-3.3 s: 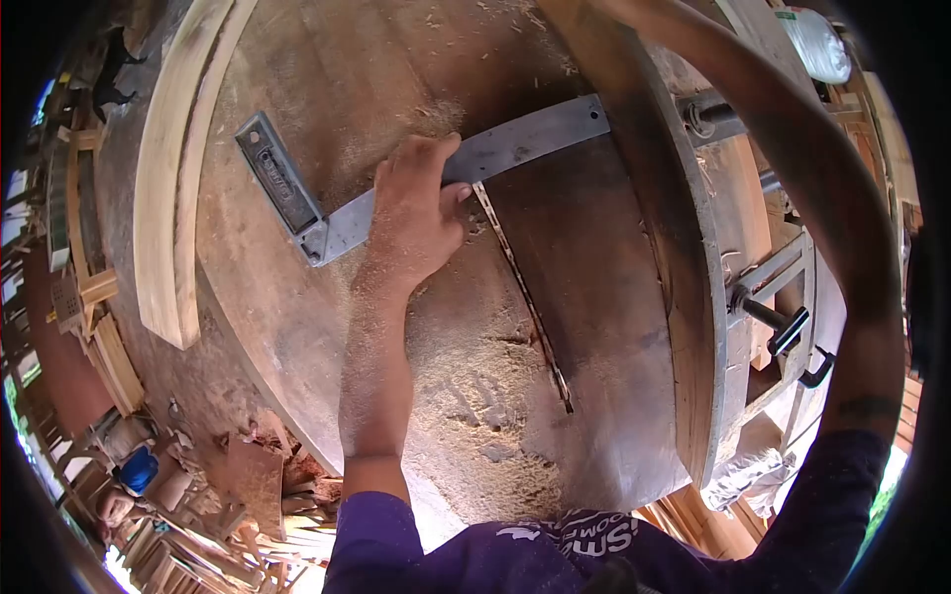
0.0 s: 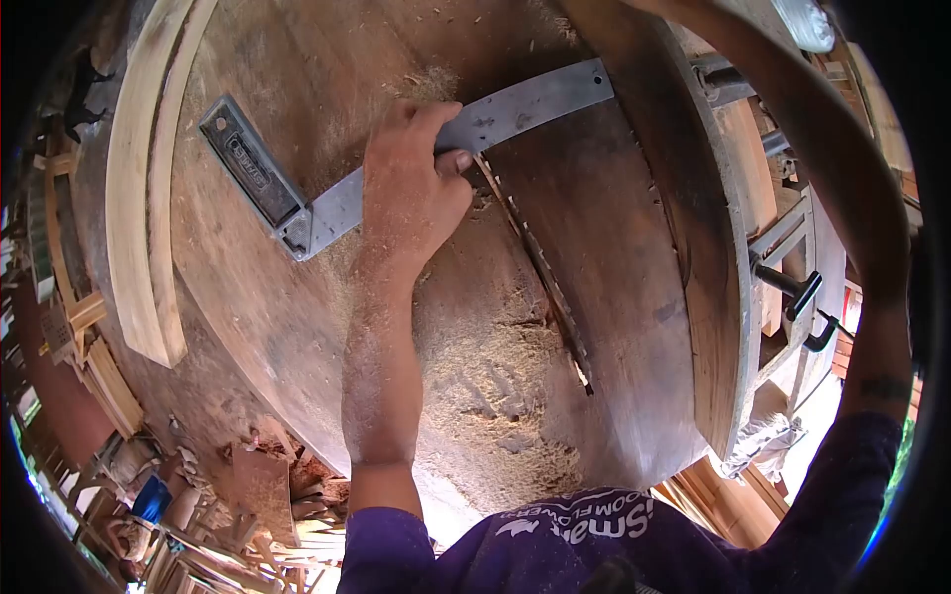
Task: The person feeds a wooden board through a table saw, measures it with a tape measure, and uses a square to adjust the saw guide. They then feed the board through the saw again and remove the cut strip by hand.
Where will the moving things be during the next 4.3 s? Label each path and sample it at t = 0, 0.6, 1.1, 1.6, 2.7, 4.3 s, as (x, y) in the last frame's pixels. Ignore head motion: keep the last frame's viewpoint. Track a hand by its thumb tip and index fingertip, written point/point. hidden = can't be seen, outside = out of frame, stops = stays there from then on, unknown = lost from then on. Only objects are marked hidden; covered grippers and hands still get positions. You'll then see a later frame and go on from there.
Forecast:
metal try square: (354, 199) (350, 199) (351, 200) (354, 198) (356, 200) (375, 188)
wooden saw guide fence: (695, 186) (700, 206) stops
black T-shaped locking handle: (724, 79) (724, 79) (724, 79) (735, 56) (746, 65) (747, 92)
right hand: outside outside (741, 34)/outside (747, 55)/(736, 32) (758, 33)/(775, 48) (743, 55)/(759, 87)

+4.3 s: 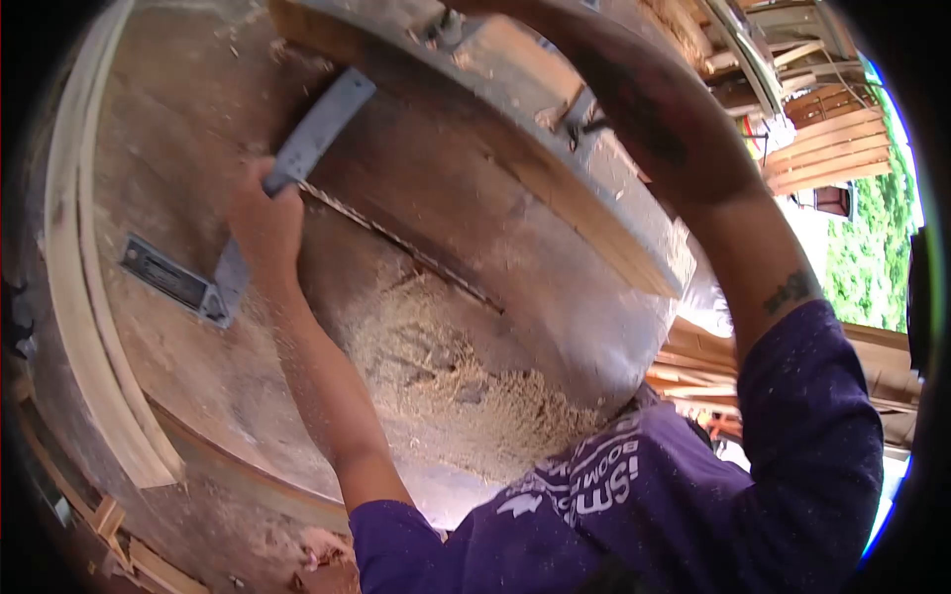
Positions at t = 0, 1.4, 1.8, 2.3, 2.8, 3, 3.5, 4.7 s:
metal try square: (245, 245) (308, 304) (457, 411) (449, 396) (441, 390) (439, 389) (441, 383) (442, 381)
wooden saw guide fence: (498, 126) (498, 126) (498, 126) (498, 126) (498, 126) (498, 126) (498, 126) (515, 154)
black T-shaped locking handle: (453, 12) outside stops
left hand: (284, 185)/(270, 161) (363, 323)/(314, 292) (518, 354)/(492, 324) (508, 328)/(478, 308) (502, 323)/(479, 306) (498, 322)/(475, 302) stops
right hand: outside/(475, 0) (626, 181)/(640, 131) (704, 281)/(713, 268) (579, 276)/(579, 261) (440, 269)/(445, 256) (440, 269)/(450, 258) (606, 100)/(602, 89) (644, 175)/(617, 158)

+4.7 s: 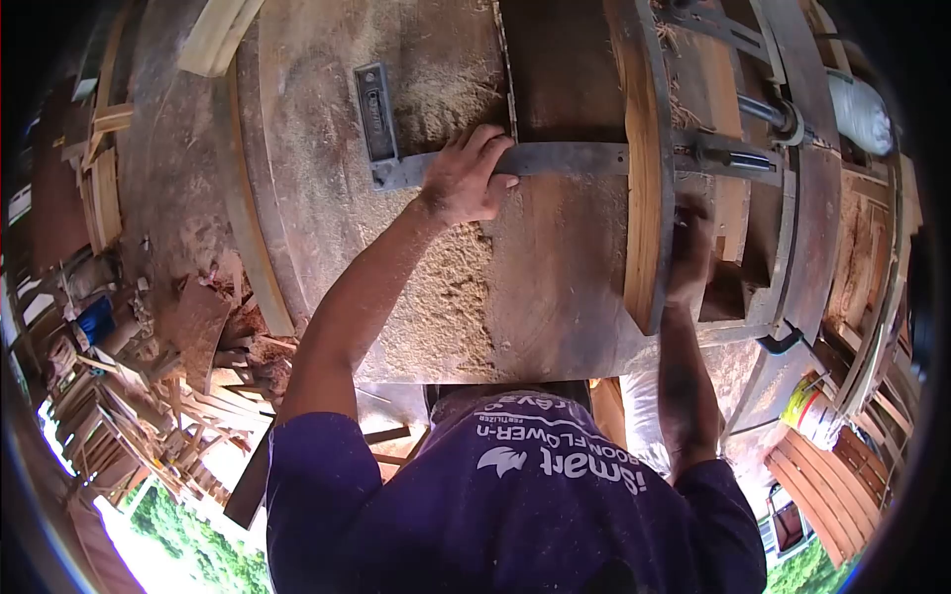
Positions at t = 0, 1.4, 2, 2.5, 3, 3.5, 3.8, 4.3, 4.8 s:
right hand: (718, 233)/(713, 204) (617, 262)/(628, 216) (692, 202)/(717, 140) (727, 128)/(743, 160) (719, 129)/(720, 146) (762, 138)/(751, 137) (731, 166)/(737, 148) (719, 159)/(742, 154) (722, 17)/outside

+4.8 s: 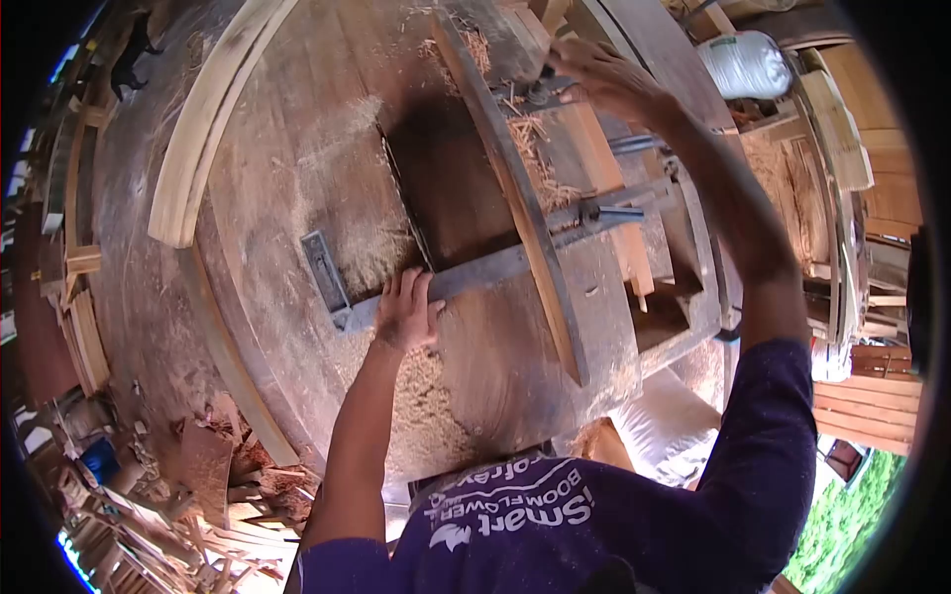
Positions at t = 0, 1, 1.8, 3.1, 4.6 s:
metal try square: (380, 307) (382, 309) (375, 310) (381, 305) (366, 513)
left hand: (435, 305)/(427, 274) (438, 303)/(430, 274) (436, 303)/(427, 274) (439, 305)/(429, 273) (385, 521)/(359, 500)
right hand: (566, 93)/(555, 50) (591, 281)/(586, 238) (585, 399)/(608, 356) (595, 217)/(618, 209) (585, 470)/(585, 461)

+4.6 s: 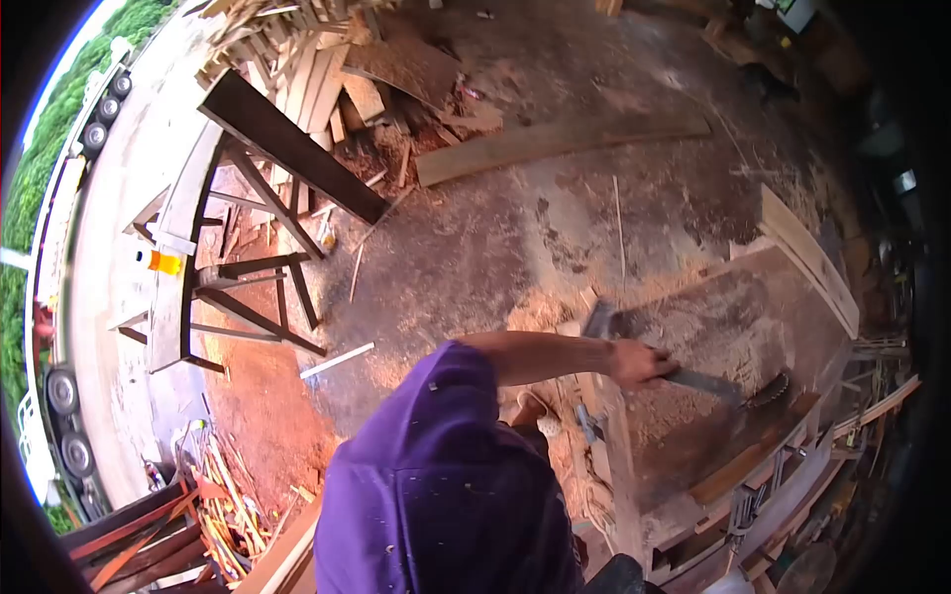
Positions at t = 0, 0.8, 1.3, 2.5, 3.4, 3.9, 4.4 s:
metal try square: (632, 356) (208, 245) (188, 189) hidden hidden hidden hidden
pale wooden board with bark edge: (810, 260) (810, 260) (810, 260) (810, 260) (797, 253) (742, 231) (712, 289)
left hand: (659, 388)/(672, 362) (187, 209)/(182, 215) (188, 164)/(182, 173) (698, 172)/(701, 169) (747, 233)/(737, 237) (606, 244)/(597, 229) (582, 309)/(596, 282)
right hand: (568, 539)/(572, 536) (478, 295)/(488, 290) (515, 273)/(523, 281) (629, 254)/(629, 264) (645, 256)/(644, 269) (576, 237)/(612, 249) (551, 302)/(559, 311)

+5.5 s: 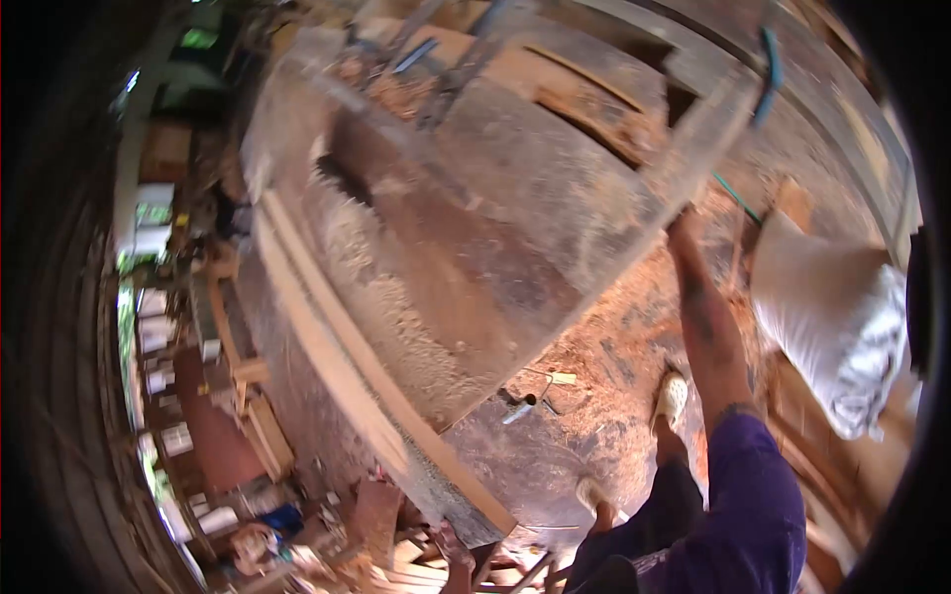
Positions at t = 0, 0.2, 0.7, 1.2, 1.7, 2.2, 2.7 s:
pale wooden board with bark edge: (349, 379) (355, 381) (339, 438) (436, 549) outside outside (632, 513)
left hand: (443, 525)/(448, 511) (444, 522)/(445, 509) (448, 512)/(457, 500) (567, 580)/(582, 559) (503, 558)/(526, 530) (590, 524)/(618, 494) (550, 405)/(508, 377)
right hand: (679, 201)/(670, 199) (676, 204)/(672, 200) (629, 397)/(630, 382) (602, 573)/(599, 552) outside outside (781, 582)/(776, 560)

